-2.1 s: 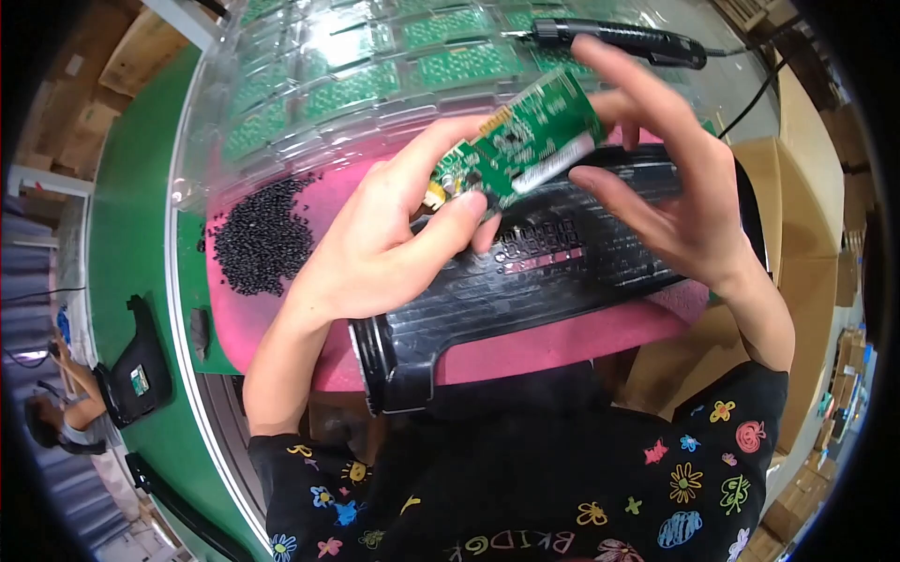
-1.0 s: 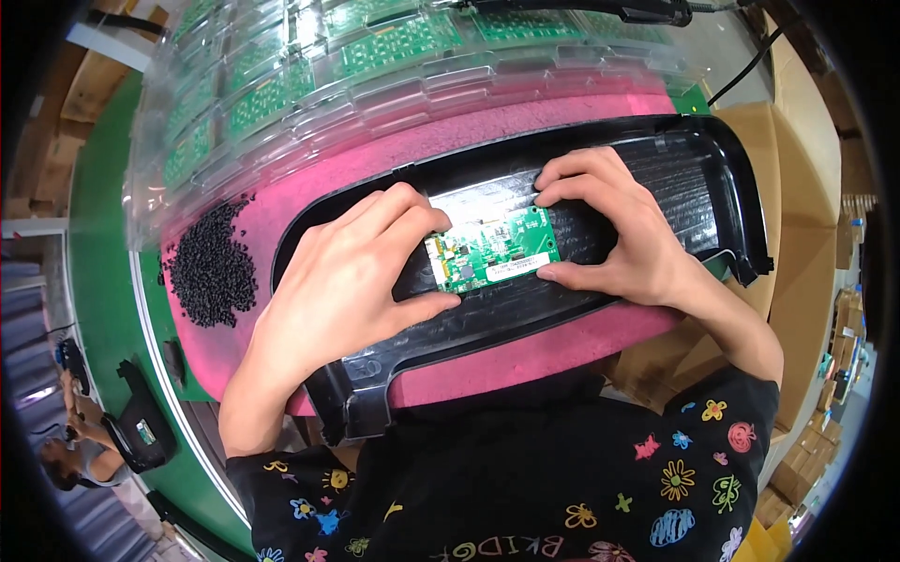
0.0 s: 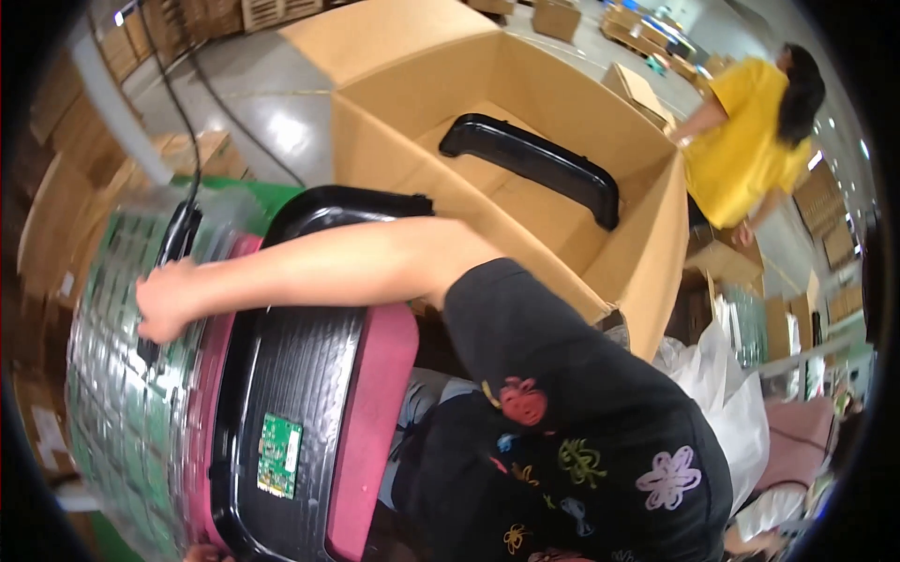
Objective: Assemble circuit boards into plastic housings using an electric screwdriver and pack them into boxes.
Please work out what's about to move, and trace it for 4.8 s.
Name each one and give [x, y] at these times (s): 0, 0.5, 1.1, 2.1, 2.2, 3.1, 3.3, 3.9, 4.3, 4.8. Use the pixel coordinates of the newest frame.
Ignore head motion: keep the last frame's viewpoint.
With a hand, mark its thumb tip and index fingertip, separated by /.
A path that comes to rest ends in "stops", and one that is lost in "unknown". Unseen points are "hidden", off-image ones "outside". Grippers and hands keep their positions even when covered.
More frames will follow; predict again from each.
black electric screwdriver: [173, 260] [72, 261] [207, 297] [190, 445] [188, 439] [295, 211] [235, 252] [270, 292] [300, 354] [273, 377]
left hand: [225, 552]/[209, 539] [221, 561]/[210, 552] [217, 514]/[209, 508] [166, 506]/[177, 503] [164, 507]/[182, 516] [262, 491]/[253, 483] [262, 498]/[254, 496] [269, 497]/[257, 495] [271, 497]/[258, 490] [262, 504]/[246, 497]
right hand: [148, 332]/[155, 291] [97, 340]/[71, 265] [110, 311]/[106, 345] [177, 511]/[152, 484] [171, 508]/[145, 480] [165, 266]/[162, 264] [198, 365]/[201, 333] [157, 348]/[143, 359] [180, 480]/[147, 435] [171, 498]/[144, 475]

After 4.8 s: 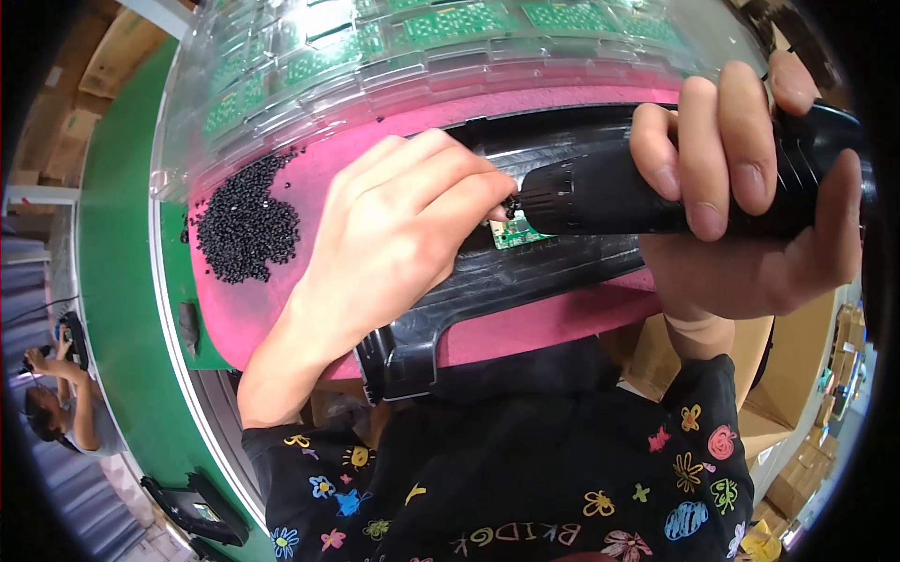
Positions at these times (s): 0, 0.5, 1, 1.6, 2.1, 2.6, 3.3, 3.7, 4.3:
black electric screwdriver: [689, 180] [723, 121] [714, 112] [703, 122] [722, 213] [676, 178] [587, 89] [553, 66] [654, 193]
left hand: [482, 211]/[496, 187] [489, 201]/[484, 187] [493, 233]/[492, 214] [487, 224]/[477, 214] [497, 192]/[494, 181] [502, 190]/[501, 170] [460, 172]/[450, 166] [455, 184]/[457, 168] [494, 221]/[489, 208]
right hand: [851, 206]/[781, 86] [771, 87]/[719, 50] [739, 76]/[693, 50] [756, 93]/[692, 54] unknown

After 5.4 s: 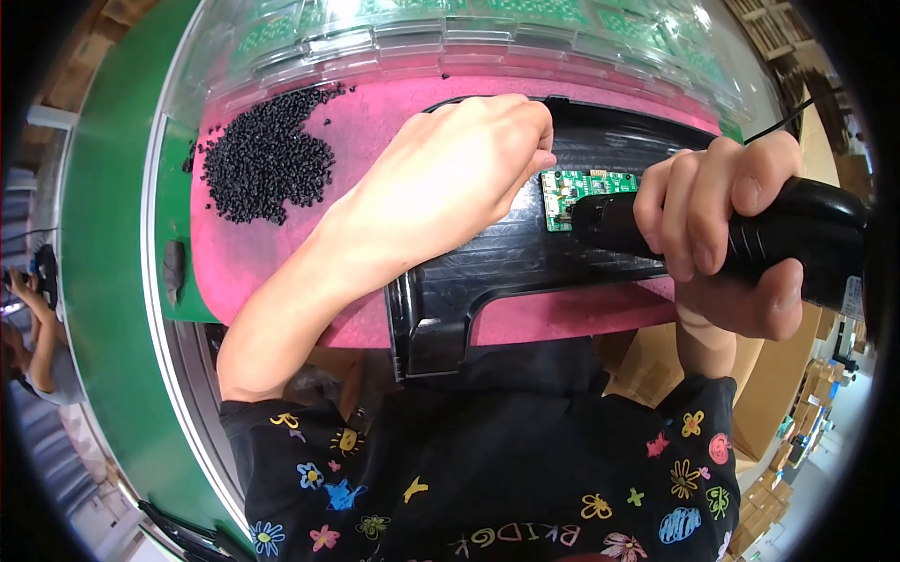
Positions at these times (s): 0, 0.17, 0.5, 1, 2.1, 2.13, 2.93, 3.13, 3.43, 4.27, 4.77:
green circuit board: [586, 194] [586, 194] [586, 194] [586, 194] [586, 194] [586, 194] [586, 194] [586, 194] [586, 194] [586, 194] [597, 222]
black plastic housing: [577, 228] [577, 228] [577, 228] [577, 228] [578, 221] [578, 220] [603, 213] [713, 212] [610, 200] [633, 202] [627, 195]
black electric screwdriver: [724, 232] [720, 226] [716, 216] [756, 238] [742, 166] [740, 158] [697, 106] stops
left hand: [543, 157]/[525, 139] [543, 158]/[530, 137] [539, 178]/[535, 155] [573, 207]/[582, 186] [482, 101]/[511, 78] [484, 106]/[513, 84] [461, 148]/[498, 110] [471, 167]/[485, 130] [480, 130]/[513, 102] [512, 127]/[531, 94] [483, 166]/[492, 131]
right hand: [799, 292]/[747, 176] [781, 299]/[721, 178] [786, 288]/[706, 143] [850, 393]/[857, 241] [814, 132]/[763, 101] [804, 114]/[759, 92] unknown

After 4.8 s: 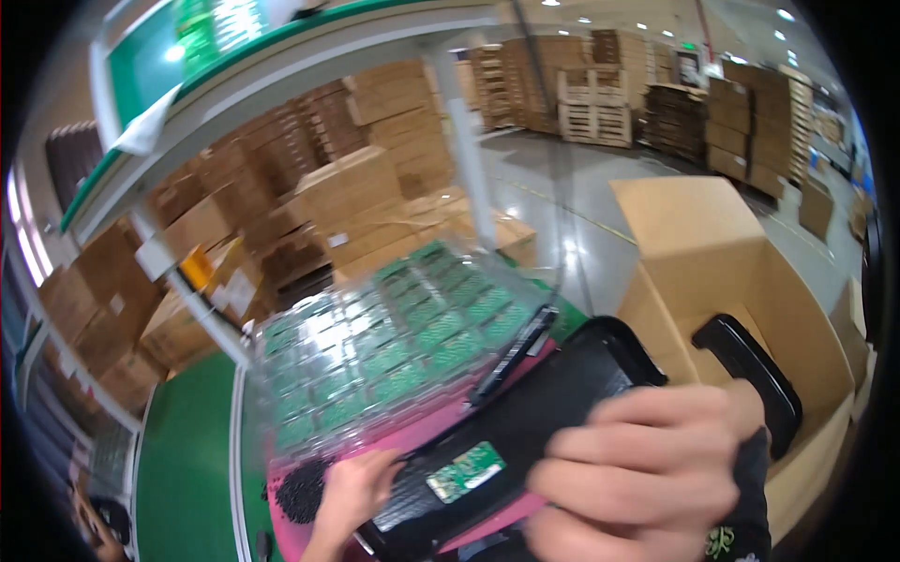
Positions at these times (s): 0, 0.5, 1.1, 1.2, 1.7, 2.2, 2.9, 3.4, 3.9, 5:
green circuit board: [465, 472] hidden hidden hidden hidden hidden hidden outside stops
black plastic housing: [506, 443] hidden hidden hidden hidden hidden hidden [215, 559] stops
black plastic housing: [752, 372] [752, 372] [752, 372] [758, 384] [737, 348] [750, 398] [523, 454] [496, 472] [495, 465] [502, 469]
green circuit board: hidden hidden hidden hidden hidden hidden hidden hidden [411, 253] [361, 385]
left hand: [400, 470]/[397, 454] [361, 539]/[334, 528] [762, 384]/[745, 385] [749, 385]/[732, 383] [808, 468]/[808, 432] [745, 534]/[763, 485] [416, 456]/[413, 440] [418, 459]/[419, 444] [417, 436]/[412, 434] [377, 415]/[372, 388]
right hand: outside/[583, 545] [769, 478]/[763, 461] [738, 379]/[744, 368] [734, 398]/[741, 387] [730, 340]/[732, 327] [646, 434]/[641, 423] [517, 492]/[515, 467] [439, 265]/[427, 254] [421, 273]/[414, 252] [423, 424]/[378, 382]

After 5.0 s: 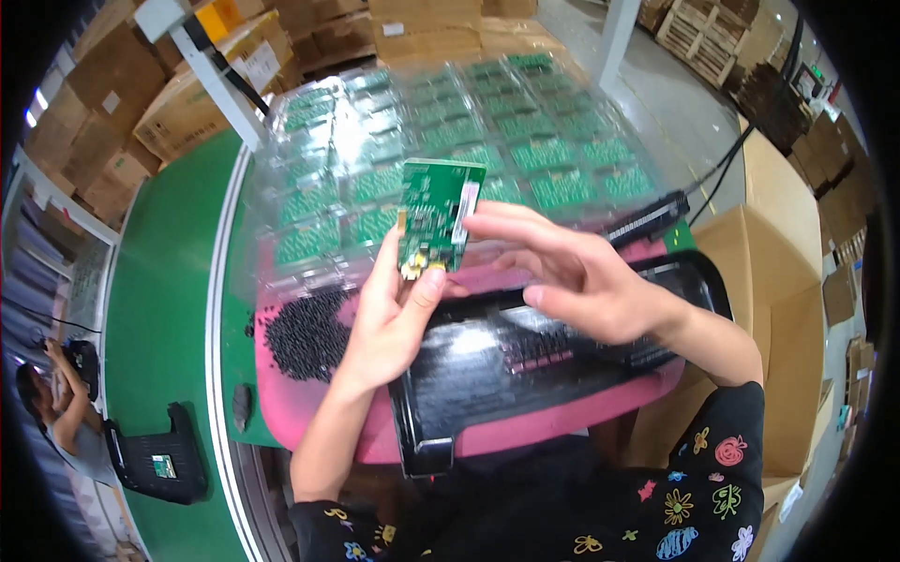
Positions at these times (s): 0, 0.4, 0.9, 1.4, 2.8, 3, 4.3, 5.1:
black electric screwdriver: [640, 222] [640, 222] [640, 222] [640, 222] [602, 204] [565, 211] [630, 383] [620, 367]
green circuit board: [439, 218] [530, 320] [536, 347] [532, 352] [529, 361] stops
left hand: [441, 267]/[433, 220] [500, 350]/[504, 284] [486, 381]/[496, 328] [484, 393]/[490, 338] [410, 284]/[411, 272] [406, 263]/[405, 260] [499, 365]/[504, 355] [491, 365]/[493, 348]
right hand: [528, 304]/[472, 218] [581, 335]/[572, 275] [573, 365]/[571, 315] [569, 368]/[570, 323] [579, 205]/[573, 176] [538, 199]/[534, 157] [729, 453]/[724, 359] [725, 401]/[668, 332]

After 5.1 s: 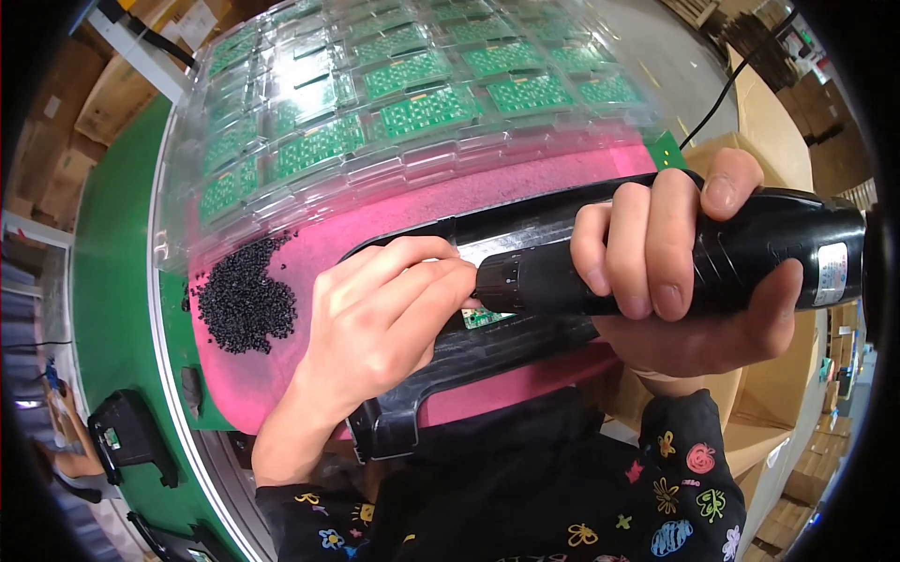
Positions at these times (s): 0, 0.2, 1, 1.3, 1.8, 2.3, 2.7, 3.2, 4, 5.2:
black electric screwdriver: [668, 264] [670, 266] [683, 181] [671, 167] [674, 267] [644, 279] [620, 182] [562, 144] [678, 288] [699, 210]
left hand: [462, 297]/[462, 272] [438, 301]/[459, 280] [460, 313]/[466, 299] [456, 312]/[467, 296] [474, 312]/[470, 298] [464, 300]/[469, 287] [429, 269]/[422, 263] [423, 255]/[405, 256] [461, 319]/[457, 289] [402, 320]/[393, 315]
right hand: [810, 304]/[738, 198] [812, 292]/[736, 183] [675, 163]/[629, 134] [627, 180]/[598, 158] [832, 312]/[779, 199] [797, 416]/[778, 242] [551, 209]/[525, 159] [433, 224]/[441, 177] [803, 357]/[703, 205] [674, 257]/[627, 194]

